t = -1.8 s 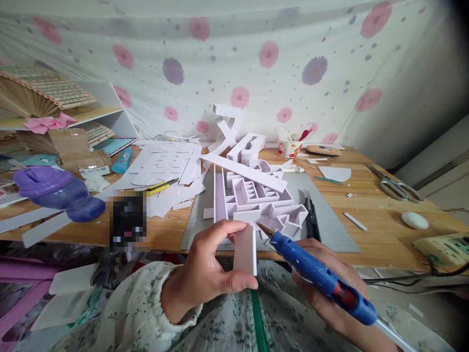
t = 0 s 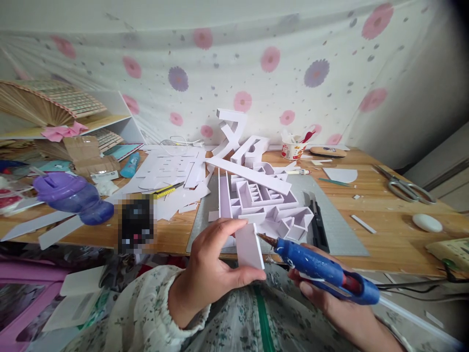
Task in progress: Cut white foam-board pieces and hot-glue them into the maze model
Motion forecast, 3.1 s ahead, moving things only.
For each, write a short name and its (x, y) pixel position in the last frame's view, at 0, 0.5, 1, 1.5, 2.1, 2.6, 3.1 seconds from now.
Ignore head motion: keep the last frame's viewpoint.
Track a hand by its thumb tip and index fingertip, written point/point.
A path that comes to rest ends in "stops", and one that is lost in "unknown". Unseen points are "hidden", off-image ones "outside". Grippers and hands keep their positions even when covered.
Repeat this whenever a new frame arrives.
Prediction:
small white foam-board rectangle: (249, 247) (245, 245) (239, 241) (235, 238) (239, 244) (239, 250) (232, 248)
left hand: (267, 275)/(247, 223) (262, 263)/(245, 221) (255, 260)/(237, 220) (253, 257)/(232, 217) (257, 271)/(238, 223) (259, 291)/(238, 225) (250, 283)/(232, 220)
right hand: (298, 282)/(296, 281) (295, 282)/(297, 285) (296, 285)/(305, 293) (293, 284)/(289, 279) (296, 284)/(298, 278) (293, 285)/(291, 268) unknown

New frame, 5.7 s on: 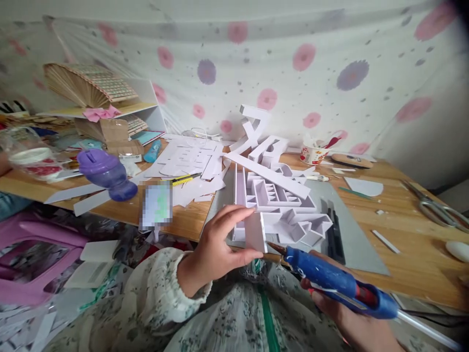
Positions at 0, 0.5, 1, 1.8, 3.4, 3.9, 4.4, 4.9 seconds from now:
blue hot glue gun: (334, 280) (342, 284) (339, 284) (357, 279) (357, 284) (356, 281) (358, 288) (358, 286)
small white foam-board rectangle: (255, 233) (263, 231) (264, 228) (270, 252) (275, 260) (275, 258) (270, 255) (268, 252)
left hand: (263, 253)/(256, 212) (265, 242)/(265, 210) (261, 234)/(266, 209) (274, 284)/(278, 228) (280, 304)/(285, 237) (277, 301)/(283, 234) (275, 294)/(279, 232) (270, 271)/(277, 226)
right hand: (305, 286)/(308, 290) (317, 291)/(325, 303) (318, 292)/(324, 302) (325, 287)/(325, 280) (324, 292)/(319, 286) (321, 289)/(319, 286) (324, 294)/(322, 292) (325, 292)/(337, 304)

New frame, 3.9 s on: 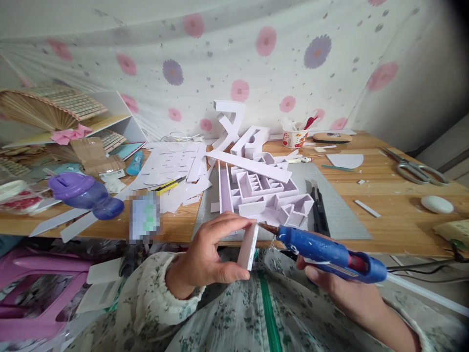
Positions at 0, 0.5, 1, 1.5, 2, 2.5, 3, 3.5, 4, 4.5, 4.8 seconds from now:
blue hot glue gun: (327, 252) (327, 258) (327, 256) (324, 264) (325, 268) (324, 269) (329, 271) (320, 276) (417, 201) (411, 201) (408, 201)
small white foam-board rectangle: (248, 246) (245, 244) (245, 242) (242, 239) (240, 235) (242, 231) (243, 229) (241, 231) (243, 229) (250, 219) (252, 220)
left hand: (252, 286)/(254, 222) (252, 279)/(252, 221) (251, 259)/(250, 216) (249, 257)/(246, 214) (249, 252)/(245, 210) (252, 250)/(245, 207) (253, 249)/(246, 205) (252, 253)/(245, 207) (243, 240)/(244, 209) (251, 234)/(245, 202) (256, 238)/(249, 202)
right hand: (298, 266)/(301, 263) (300, 270)/(302, 269) (301, 268)/(315, 277) (300, 273)/(305, 281) (302, 276)/(306, 286) (302, 277)/(305, 287) (305, 276)/(309, 288) (308, 278)/(307, 286) (385, 205)/(380, 207) unknown

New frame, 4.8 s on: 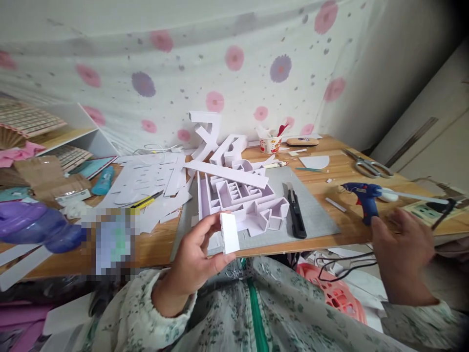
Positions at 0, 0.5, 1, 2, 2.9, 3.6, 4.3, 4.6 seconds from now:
small white foam-board rectangle: (229, 233) (253, 277) (271, 236) (253, 221) (245, 239) (257, 225) stops
left hand: (235, 252)/(226, 214) (253, 304)/(259, 251) (248, 279)/(250, 268) (208, 242)/(213, 236) (244, 266)/(249, 254) (247, 228)/(251, 223) (247, 226)/(258, 220) (249, 226)/(260, 221)
right hand: (373, 216)/(383, 210) (267, 272)/(256, 252) (280, 237)/(284, 237) (262, 219)/(265, 223) (255, 263)/(250, 261) (293, 219)/(291, 212) (287, 221)/(283, 211) (287, 221)/(282, 212)

